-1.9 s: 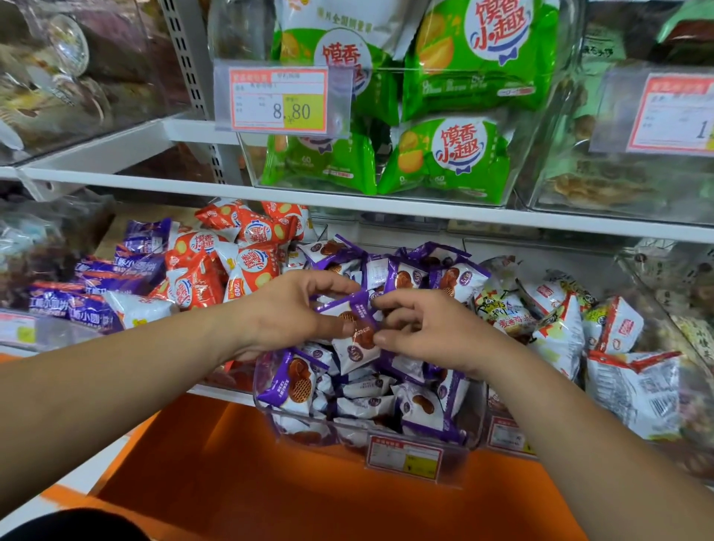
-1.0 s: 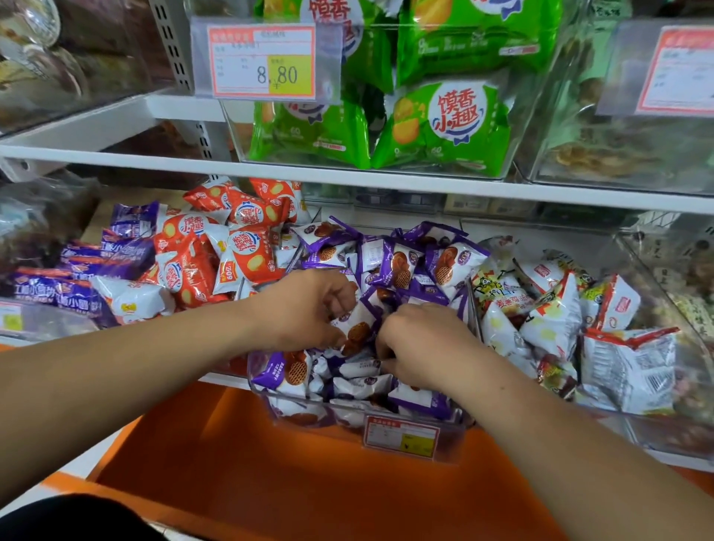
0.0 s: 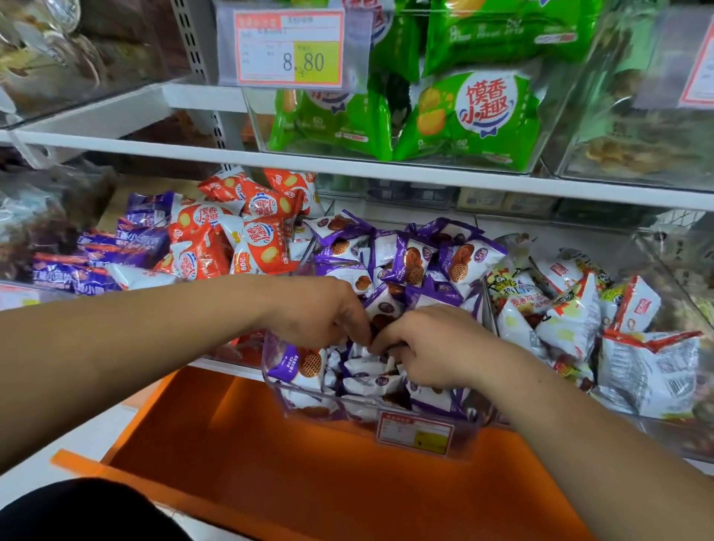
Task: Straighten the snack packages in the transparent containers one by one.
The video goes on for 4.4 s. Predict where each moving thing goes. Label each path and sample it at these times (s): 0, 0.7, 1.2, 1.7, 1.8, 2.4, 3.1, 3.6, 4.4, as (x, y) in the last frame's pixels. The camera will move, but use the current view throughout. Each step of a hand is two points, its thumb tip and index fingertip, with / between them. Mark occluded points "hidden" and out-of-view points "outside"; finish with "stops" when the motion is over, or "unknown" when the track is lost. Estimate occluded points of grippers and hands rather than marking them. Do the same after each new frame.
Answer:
purple and white cookie packet: (299, 364) (306, 354) (366, 365) (319, 359) (318, 361) (314, 359) (291, 349) (299, 368) (300, 367)
purple and white cookie packet: hidden hidden (416, 324) (417, 321) (411, 318) (377, 332) (329, 353) hidden hidden
left hand: (343, 328)/(373, 336) (310, 373)/(335, 327) (368, 367)/(369, 343) (337, 337)/(361, 325) (351, 324)/(370, 314) (323, 358)/(336, 339) (312, 299)/(322, 303) (339, 357)/(349, 346) (342, 371)/(349, 350)
right hand: (393, 348)/(363, 348) (370, 370)/(366, 361) (417, 331)/(413, 323) (426, 329)/(422, 332) (424, 305)/(410, 299) (388, 321)/(387, 317) (326, 348)/(345, 355) (424, 335)/(410, 332) (430, 350)/(437, 331)

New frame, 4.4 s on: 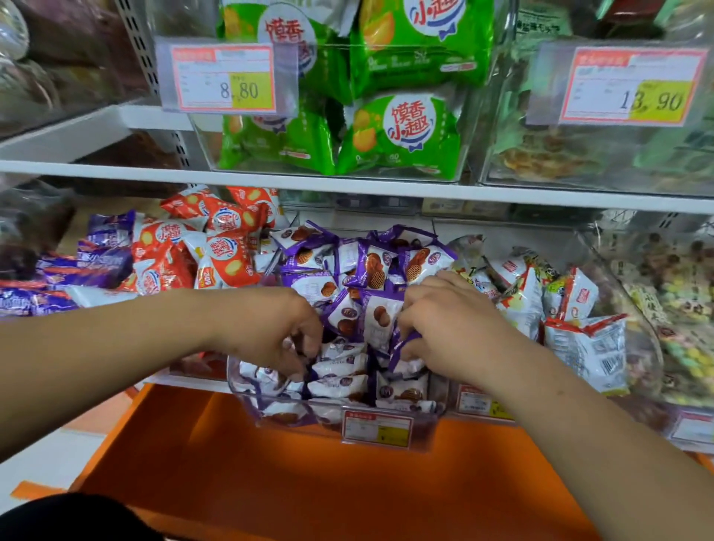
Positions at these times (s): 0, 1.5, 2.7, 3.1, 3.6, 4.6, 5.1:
purple and white cookie packet: (383, 320) (401, 348) (394, 344) (393, 351) (401, 352) (402, 369) (398, 370)
left hand: (307, 375)/(315, 355) (364, 353)/(382, 349) (376, 324)/(392, 323) (382, 331)/(387, 321) (354, 355)/(395, 369) (390, 360)/(406, 362) (379, 347)/(402, 358)
right hand: (389, 349)/(396, 331) (410, 282)/(396, 283) (395, 347)/(391, 314) (407, 338)/(401, 324) (412, 337)/(395, 336) (424, 328)/(398, 337) (425, 357)/(385, 363)

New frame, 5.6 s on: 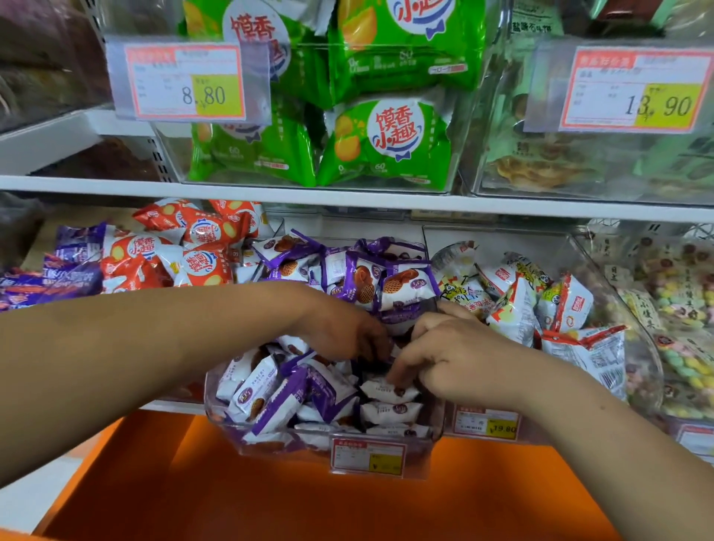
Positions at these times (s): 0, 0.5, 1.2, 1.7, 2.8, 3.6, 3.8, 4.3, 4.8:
purple and white cookie packet: (407, 286) (407, 286) (407, 286) (407, 286) (407, 286) (407, 287) (408, 286) (392, 286) (399, 305)
left hand: (349, 343)/(386, 356) (375, 359)/(388, 366) (406, 332)/(386, 380) (386, 341)/(380, 371) (372, 364)/(382, 363) (371, 358)/(387, 361) (373, 353)/(382, 353) (320, 302)/(329, 300) (330, 321)/(345, 306)
right hand: (423, 364)/(378, 370) (426, 372)/(383, 380) (426, 378)/(378, 381) (397, 382)/(398, 377) (422, 338)/(396, 327) (448, 306)/(420, 301) (424, 307)/(414, 279) (401, 293)/(399, 280) (307, 365)/(334, 369)

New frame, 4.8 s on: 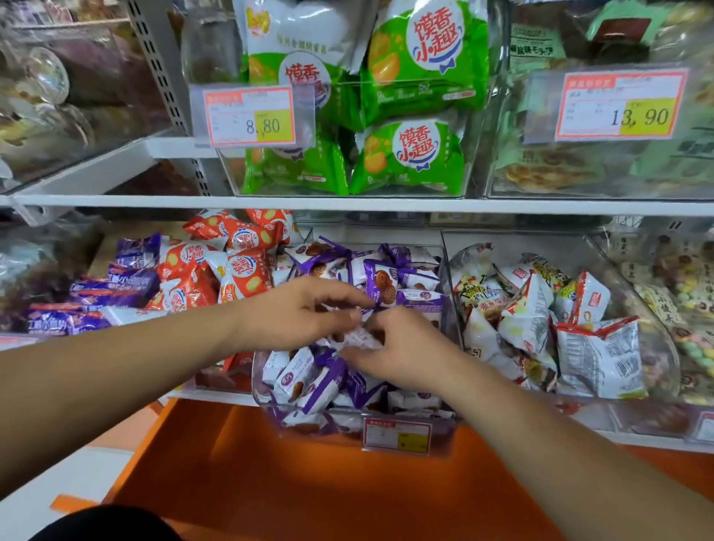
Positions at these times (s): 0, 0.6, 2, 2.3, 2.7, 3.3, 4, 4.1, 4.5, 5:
purple and white cookie packet: (415, 315) (419, 313) (423, 340) (423, 335) (421, 308) (432, 317) hidden hidden hidden hidden
left hand: (359, 314)/(372, 302) (376, 321)/(382, 321) (342, 310)/(358, 304) (355, 313)/(372, 307) (376, 314)/(398, 315) (399, 337)/(419, 337) (417, 358)/(410, 348) (415, 352)/(413, 344) (403, 335)/(409, 330) (401, 330)/(411, 324)
right hand: (340, 353)/(363, 358) (418, 320)/(418, 294) (405, 358)/(418, 322) (402, 346)/(416, 323) (436, 290)/(430, 295) (420, 296)/(429, 301) (419, 313)/(422, 309) (421, 323)/(420, 312) (426, 311)/(420, 290) (429, 312)/(413, 296)

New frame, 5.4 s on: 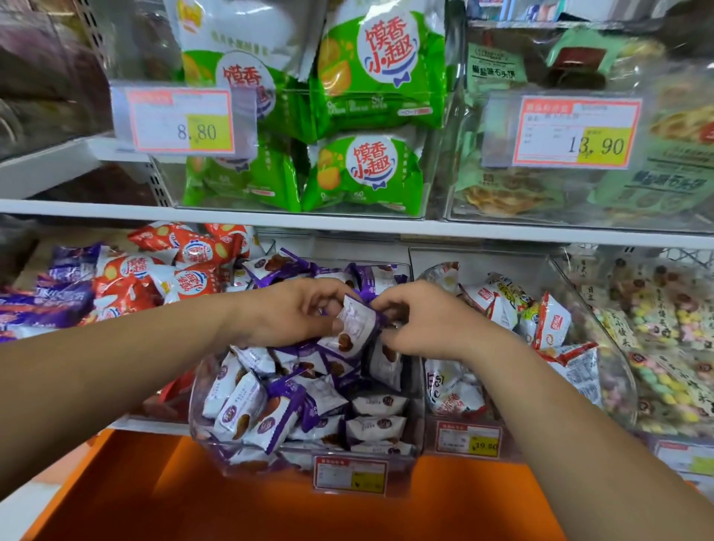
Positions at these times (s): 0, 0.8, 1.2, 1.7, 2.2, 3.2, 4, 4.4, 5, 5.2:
purple and white cookie packet: (349, 328) (350, 333) (352, 333) (359, 348) (376, 376) (369, 385) stops
purple and white cookie packet: hidden hidden hidden hidden hidden (361, 338) (378, 323) (370, 324) (367, 349) (376, 355)
left hand: (345, 326)/(362, 316) (334, 334)/(357, 310) (345, 320)/(360, 306) (349, 342)/(363, 330) (372, 376)/(381, 364) (356, 320)/(362, 324) (382, 333)/(362, 319) (363, 333)/(354, 320) (343, 357)/(355, 355) (357, 377)/(368, 363)
right hand: (382, 338)/(366, 320) (373, 345)/(373, 291) (382, 326)/(369, 315) (383, 353)/(394, 325) (401, 329)/(399, 325) (379, 344)/(377, 323) (382, 301)/(382, 297) (384, 326)/(380, 308) (377, 348)/(372, 336) (393, 345)/(391, 340)

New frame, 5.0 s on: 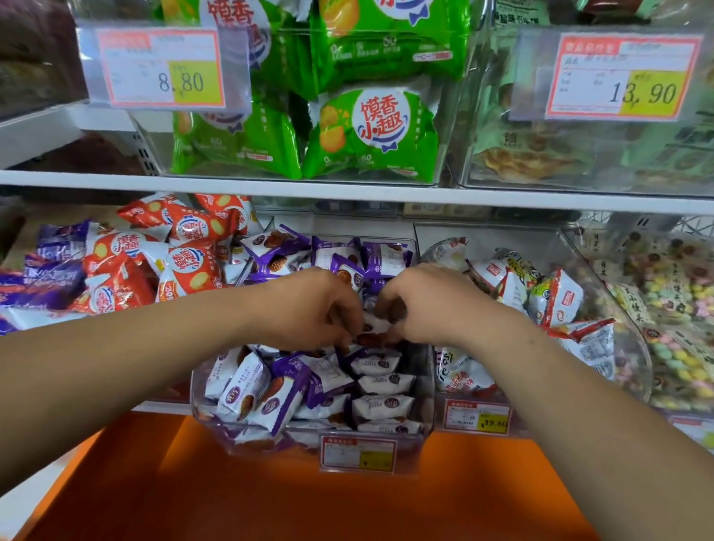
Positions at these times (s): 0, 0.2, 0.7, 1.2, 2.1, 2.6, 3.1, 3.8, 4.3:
purple and white cookie packet: (373, 328) (382, 334) (382, 337) (372, 346) (385, 349) stops
purple and white cookie packet: (386, 260) (386, 260) (386, 260) (386, 260) (382, 264) (377, 252) (363, 340) (383, 387) (381, 387)
left hand: (348, 336)/(361, 333) (363, 356)/(373, 342) (353, 351)/(374, 352) (357, 351)/(362, 341) (332, 288)/(348, 290) (308, 294)/(321, 267) (299, 326)/(335, 291) (362, 367)/(383, 379) (351, 293)/(354, 292)
right hand: (383, 327)/(378, 314) (399, 324)/(397, 318) (397, 328)/(391, 322) (396, 337)/(392, 334) (373, 302)/(372, 235) (378, 262)/(367, 222) (364, 362)/(361, 327) (385, 318)/(379, 291) (392, 307)/(399, 291)

